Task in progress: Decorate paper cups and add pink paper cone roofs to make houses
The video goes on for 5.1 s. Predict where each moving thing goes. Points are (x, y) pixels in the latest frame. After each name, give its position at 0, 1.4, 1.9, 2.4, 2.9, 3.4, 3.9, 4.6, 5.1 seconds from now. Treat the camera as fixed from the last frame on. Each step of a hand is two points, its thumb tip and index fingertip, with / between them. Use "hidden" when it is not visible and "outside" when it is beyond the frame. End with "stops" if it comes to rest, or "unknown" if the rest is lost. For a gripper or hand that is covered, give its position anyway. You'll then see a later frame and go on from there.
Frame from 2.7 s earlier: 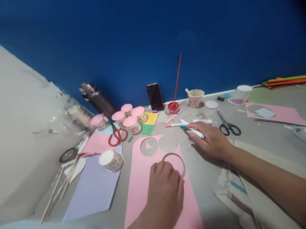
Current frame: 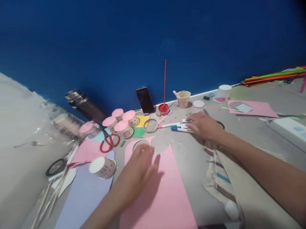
pink paper sheet with circular cutouts: (157, 188) (147, 181) (150, 159) (148, 165) (151, 150) (155, 152) (155, 154) stops
black-handled scissors: (220, 124) (179, 138) (182, 129) (179, 135) (177, 151) (199, 175) (191, 182) stops
right hand: (189, 122)/(189, 123) (179, 143)/(177, 148) (174, 137)/(180, 138) (169, 147)/(175, 145) (167, 169)/(175, 162) (195, 178)/(203, 205) (188, 183)/(196, 212) (187, 186)/(199, 208) (189, 188)/(200, 208)

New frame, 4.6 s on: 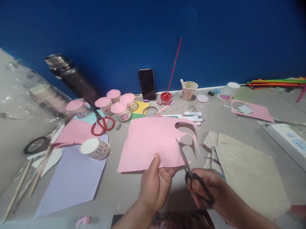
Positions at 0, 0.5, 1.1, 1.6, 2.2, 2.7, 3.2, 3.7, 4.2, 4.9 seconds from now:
pink paper sheet with circular cutouts: (153, 143) (153, 143) (152, 145) (152, 149) (153, 150) (151, 152) (151, 153) (152, 154) (152, 157) (151, 159)
black-handled scissors: (190, 172) (192, 174) (191, 179) (191, 182) (191, 184) stops
left hand: (158, 151)/(159, 143) (157, 152)/(159, 143) (155, 157)/(156, 146) (154, 161)/(153, 149) (153, 163)/(153, 151) (154, 165)/(155, 152) (154, 167)/(157, 156) (153, 168)/(160, 159) (151, 171)/(157, 161) (150, 174)/(158, 166)
right hand: (188, 178)/(194, 197) (191, 180)/(195, 197) (189, 187)/(197, 204) (189, 193)/(197, 210) (190, 191)/(195, 210) (190, 194)/(198, 214) (190, 194)/(199, 212) (189, 202)/(204, 216) (195, 201)/(206, 213) (191, 198)/(208, 214)

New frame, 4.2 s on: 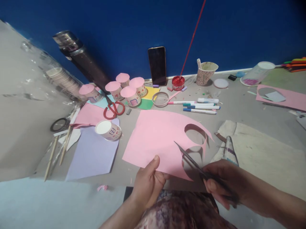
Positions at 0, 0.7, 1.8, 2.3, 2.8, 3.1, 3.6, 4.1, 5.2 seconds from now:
pink paper sheet with circular cutouts: (162, 141) (161, 143) (160, 144) (160, 145) (160, 146) (160, 146) (160, 147) (161, 147) (158, 147)
left hand: (160, 154)/(166, 145) (160, 156)/(168, 150) (153, 157)/(156, 144) (153, 156)/(154, 144) (154, 157)/(157, 146) (155, 157)/(159, 148) (151, 158)/(157, 151) (153, 159)/(159, 151) (149, 159)/(156, 147)

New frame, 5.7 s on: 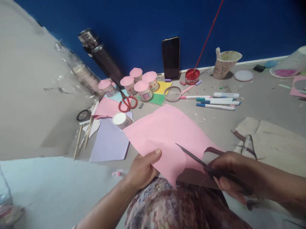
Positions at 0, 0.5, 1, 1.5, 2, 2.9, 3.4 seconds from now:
pink paper sheet with circular cutouts: (171, 138) (171, 138) (171, 134) (172, 136) (173, 136) (190, 96) (181, 111)
black-handled scissors: (209, 169) (210, 169) (209, 168) (209, 166) (209, 165) (215, 145) (204, 135)
left hand: (162, 150)/(167, 150) (163, 150)/(169, 148) (165, 149)/(170, 154) (165, 147)/(171, 153) (165, 146)/(171, 146) (176, 115)/(179, 120) (175, 116)/(176, 121)
right hand: (208, 179)/(222, 190) (209, 175)/(224, 194) (210, 185)/(219, 193) (210, 185)/(216, 192) (212, 186)/(217, 192) (219, 153)/(223, 167) (215, 134)/(207, 156)

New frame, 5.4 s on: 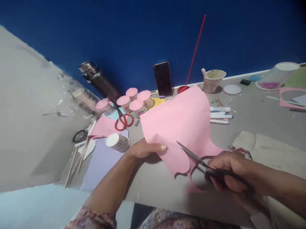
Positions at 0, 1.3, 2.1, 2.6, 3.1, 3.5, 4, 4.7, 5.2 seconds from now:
pink paper sheet with circular cutouts: (178, 128) (177, 131) (176, 133) (178, 133) (179, 132) (181, 135) (182, 137) (181, 135) (182, 128)
black-handled scissors: hidden (208, 168) (208, 168) (208, 168) (208, 169) (208, 170) (208, 170) (205, 166) (204, 160)
left hand: (166, 148)/(172, 150) (167, 148)/(169, 151) (166, 149)/(172, 147) (166, 149)/(169, 149) (166, 151)/(170, 150) (167, 153)/(170, 151) (167, 154)/(170, 151) (170, 147)/(173, 141) (176, 139)/(174, 136)

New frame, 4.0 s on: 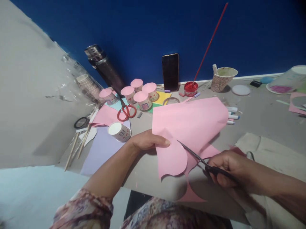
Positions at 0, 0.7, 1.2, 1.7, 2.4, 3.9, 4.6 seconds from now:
pink paper sheet with circular cutouts: (186, 132) (186, 129) (187, 122) (189, 123) (194, 123) (199, 127) (202, 129)
black-handled scissors: (207, 166) (206, 162) (205, 156) (206, 157) (206, 158) (205, 161) (206, 163)
left hand: (170, 147)/(173, 145) (173, 139)/(176, 135) (180, 133)/(177, 130) (179, 133)/(176, 132) (179, 136)/(177, 134) (180, 142)/(175, 140) (180, 146)/(177, 144)
right hand: (212, 184)/(214, 186) (206, 177)/(218, 180) (210, 165)/(218, 176) (208, 166)/(221, 177) (209, 167)/(219, 176) (207, 173)/(221, 180) (207, 178)/(223, 182)

